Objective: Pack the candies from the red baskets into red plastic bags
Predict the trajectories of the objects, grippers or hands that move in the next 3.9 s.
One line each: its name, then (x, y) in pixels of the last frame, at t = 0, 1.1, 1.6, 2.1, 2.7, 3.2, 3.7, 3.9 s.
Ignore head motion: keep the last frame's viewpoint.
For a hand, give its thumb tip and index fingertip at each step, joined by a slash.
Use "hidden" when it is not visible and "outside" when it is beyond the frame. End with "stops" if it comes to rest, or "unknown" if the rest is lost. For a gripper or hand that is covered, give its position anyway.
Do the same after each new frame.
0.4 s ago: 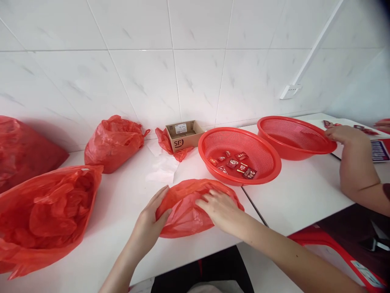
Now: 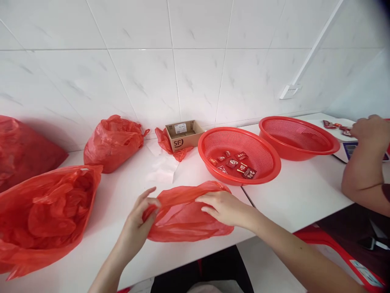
red plastic bag: (189, 215) (202, 230) (195, 216) (197, 214) (197, 206) (195, 209) (193, 212) (191, 211)
red and polka-dot candy packets: hidden hidden hidden (222, 161) (201, 198) stops
bunch of dark red candy packets: (247, 172) (247, 172) (247, 172) (247, 172) (246, 171) (246, 170) (205, 196) (180, 215)
left hand: (153, 211)/(159, 209) (170, 211)/(170, 194) (166, 202)/(165, 189) (170, 200)/(166, 189) (173, 195)/(166, 184) unknown

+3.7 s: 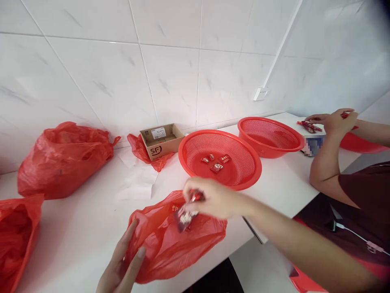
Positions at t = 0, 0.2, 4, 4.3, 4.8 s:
red plastic bag: (174, 238) (171, 237) hidden (171, 232) (169, 244)
bunch of dark red candy packets: (188, 212) (160, 234) stops
right hand: (188, 207)/(190, 202) (184, 223)/(171, 217) (206, 166)/(204, 164) (196, 164)/(193, 160) (208, 219)/(198, 215)

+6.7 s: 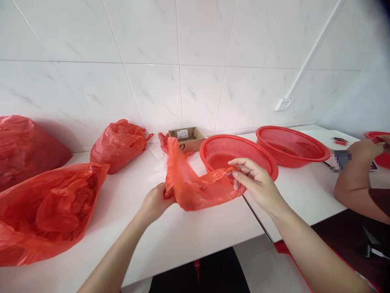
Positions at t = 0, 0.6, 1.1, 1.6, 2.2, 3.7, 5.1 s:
red plastic bag: (201, 187) (172, 207) (172, 215) (185, 199) (184, 199) (179, 224) (175, 222)
left hand: (177, 195)/(174, 191) (129, 185)/(125, 187) (134, 171)/(133, 151) unknown
right hand: (232, 172)/(228, 166) (215, 164)/(212, 159) (221, 161)/(216, 152) (176, 175)/(171, 161) (187, 167)/(177, 162) (169, 181)/(169, 181) (185, 195)/(180, 201)

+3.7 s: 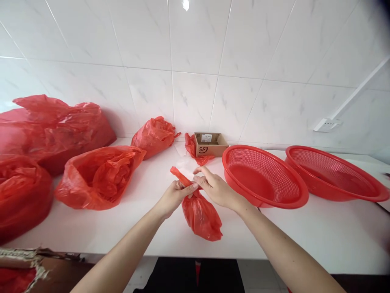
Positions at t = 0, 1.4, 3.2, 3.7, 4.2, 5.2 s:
left hand: (201, 184)/(198, 197) (191, 185)/(195, 186) unknown
right hand: (196, 174)/(194, 174) (207, 190)/(202, 195) (193, 228)/(195, 225) (274, 214)/(280, 203) (317, 216)/(330, 211) unknown

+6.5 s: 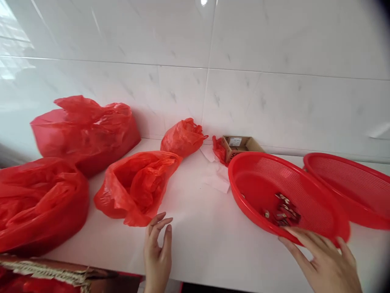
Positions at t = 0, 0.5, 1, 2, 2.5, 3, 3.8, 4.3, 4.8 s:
red plastic bag: hidden hidden hidden (257, 251) (284, 257) (276, 241) (257, 239) (271, 257) (266, 252)
red plastic basket: (286, 199) (304, 188) stops
red and white candy packets: hidden hidden hidden hidden hidden hidden hidden (320, 207) (335, 192)
left hand: (169, 227)/(172, 222) (175, 242)/(177, 237) (185, 211)/(182, 197) (209, 217)/(199, 208) (248, 232)/(246, 225) (208, 221)/(210, 225) (224, 236)/(219, 220) (239, 240)/(226, 228) (228, 225)/(228, 227)
right hand: (289, 241)/(287, 228) (327, 192)/(354, 176) (159, 180)/(150, 174) (357, 237)/(360, 227) (353, 280)/outside outside (290, 269)/(262, 233) (323, 222)/(300, 199) (324, 193)/(314, 187)

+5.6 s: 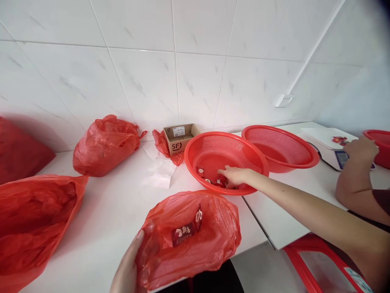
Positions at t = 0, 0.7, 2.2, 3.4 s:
red wrapped candies: (225, 181) (192, 208) hidden hidden
red wrapped candies: hidden (213, 181) (210, 178) (170, 237)
right hand: (228, 190)/(219, 179) (185, 220)/(172, 208) (215, 185)/(209, 180) unknown

